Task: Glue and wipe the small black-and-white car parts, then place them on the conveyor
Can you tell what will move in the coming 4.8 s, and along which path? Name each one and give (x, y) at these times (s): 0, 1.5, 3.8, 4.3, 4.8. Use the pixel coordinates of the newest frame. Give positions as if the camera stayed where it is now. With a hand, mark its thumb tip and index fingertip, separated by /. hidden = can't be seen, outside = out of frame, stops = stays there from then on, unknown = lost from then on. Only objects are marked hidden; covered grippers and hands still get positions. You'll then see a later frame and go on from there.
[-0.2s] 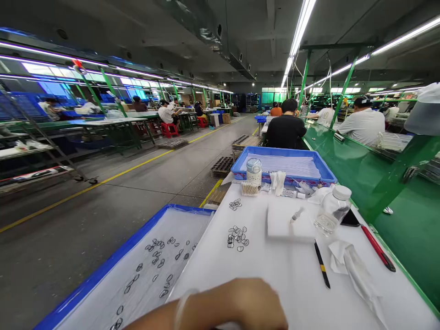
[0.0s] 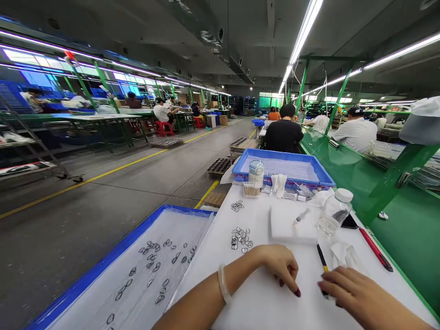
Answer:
glue syringe: (302, 215) (341, 220) hidden (336, 248) (329, 221)
black-and-white toy car body: hidden (305, 268) (301, 259) (301, 259) (305, 271)
left hand: (296, 303)/(288, 288) (313, 284)/(304, 260) (311, 268)/(299, 261) (311, 267)/(299, 260) (316, 287)/(301, 265)

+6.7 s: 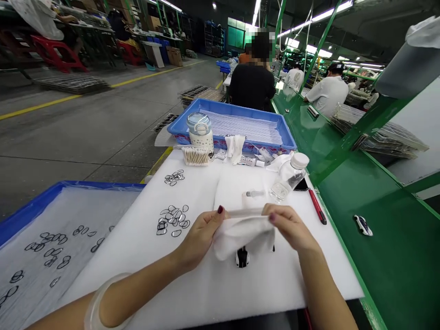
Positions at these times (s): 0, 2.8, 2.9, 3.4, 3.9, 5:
white wiping cloth: (244, 234) (345, 222) (345, 236) (244, 269) (247, 280) (256, 251)
right hand: (271, 216)/(276, 230) (392, 184)/(374, 206) (387, 205)/(373, 225) (242, 277)/(240, 280) (244, 293)/(238, 289) (251, 250)/(250, 246)

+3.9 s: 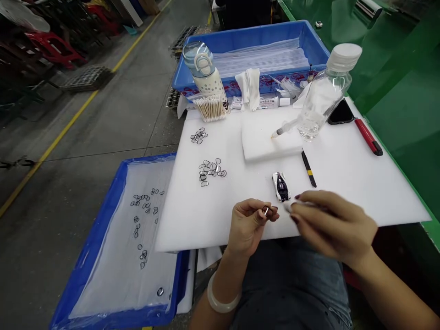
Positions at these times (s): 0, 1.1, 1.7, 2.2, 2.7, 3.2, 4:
white wiping cloth: (297, 205) (296, 189) (296, 187) (304, 187) (302, 208) (304, 213) (337, 181)
black-and-white toy car body: (280, 186) (282, 186) (282, 186) (282, 189) (290, 207) stops
left hand: (269, 214)/(266, 207) (279, 192)/(280, 181) (278, 191)/(281, 182) (280, 201)/(292, 174) (286, 210)/(291, 195) (279, 207)/(292, 194) (279, 208)/(289, 195)
right hand: (297, 215)/(290, 212) (292, 186)/(290, 183) (291, 188)/(290, 183) (298, 183)/(297, 182) (309, 211)/(302, 205) (294, 222)/(291, 220) (304, 217)/(299, 210)

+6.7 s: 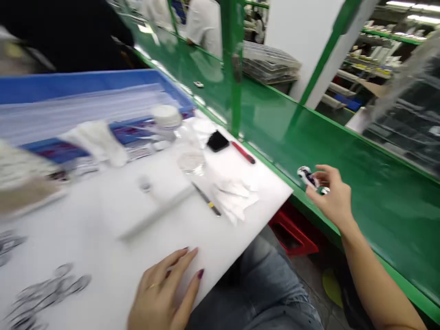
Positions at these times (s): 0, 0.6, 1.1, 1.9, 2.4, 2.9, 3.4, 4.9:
glue syringe: hidden (152, 185) (162, 213) (204, 203) (203, 204) (205, 210) (110, 182) (110, 182)
black-and-white toy car body: (313, 181) (180, 277) (172, 258) (170, 254) (170, 253) (172, 252) (177, 275) (163, 271)
left hand: (195, 276)/(199, 251) (201, 278)/(194, 250) (197, 250)/(186, 239) (195, 249)/(183, 239) (196, 248)/(185, 238) (196, 248)/(184, 240) (201, 270)/(192, 247) (77, 320)/(92, 309)
right hand: (307, 187)/(315, 168) (134, 200)/(134, 191) (156, 211)/(159, 240) (212, 186)/(206, 220) (201, 182)/(208, 215) (204, 186)/(210, 225) (118, 150)/(136, 168) unknown

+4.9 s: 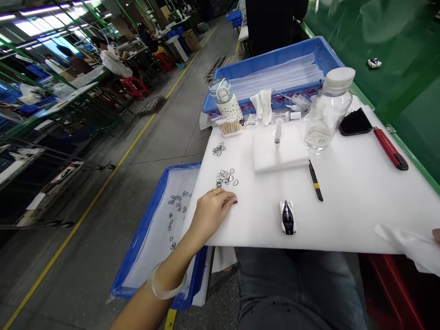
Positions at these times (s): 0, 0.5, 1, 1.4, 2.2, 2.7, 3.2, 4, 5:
white wiping cloth: hidden (343, 234) (270, 219) (270, 223) (331, 201) (310, 219) (308, 220) (308, 221) (312, 230)
small clear black-rimmed window piece: hidden (269, 216) (257, 216) (259, 221) (266, 218) hidden hidden hidden hidden
left hand: (233, 198)/(237, 198) (268, 214)/(270, 209) (261, 216)/(265, 211) (266, 221)/(267, 220) (264, 221)/(268, 214) (287, 222)/(292, 217) (283, 221)/(286, 212) (281, 220)/(285, 211) (291, 223)/(291, 203)

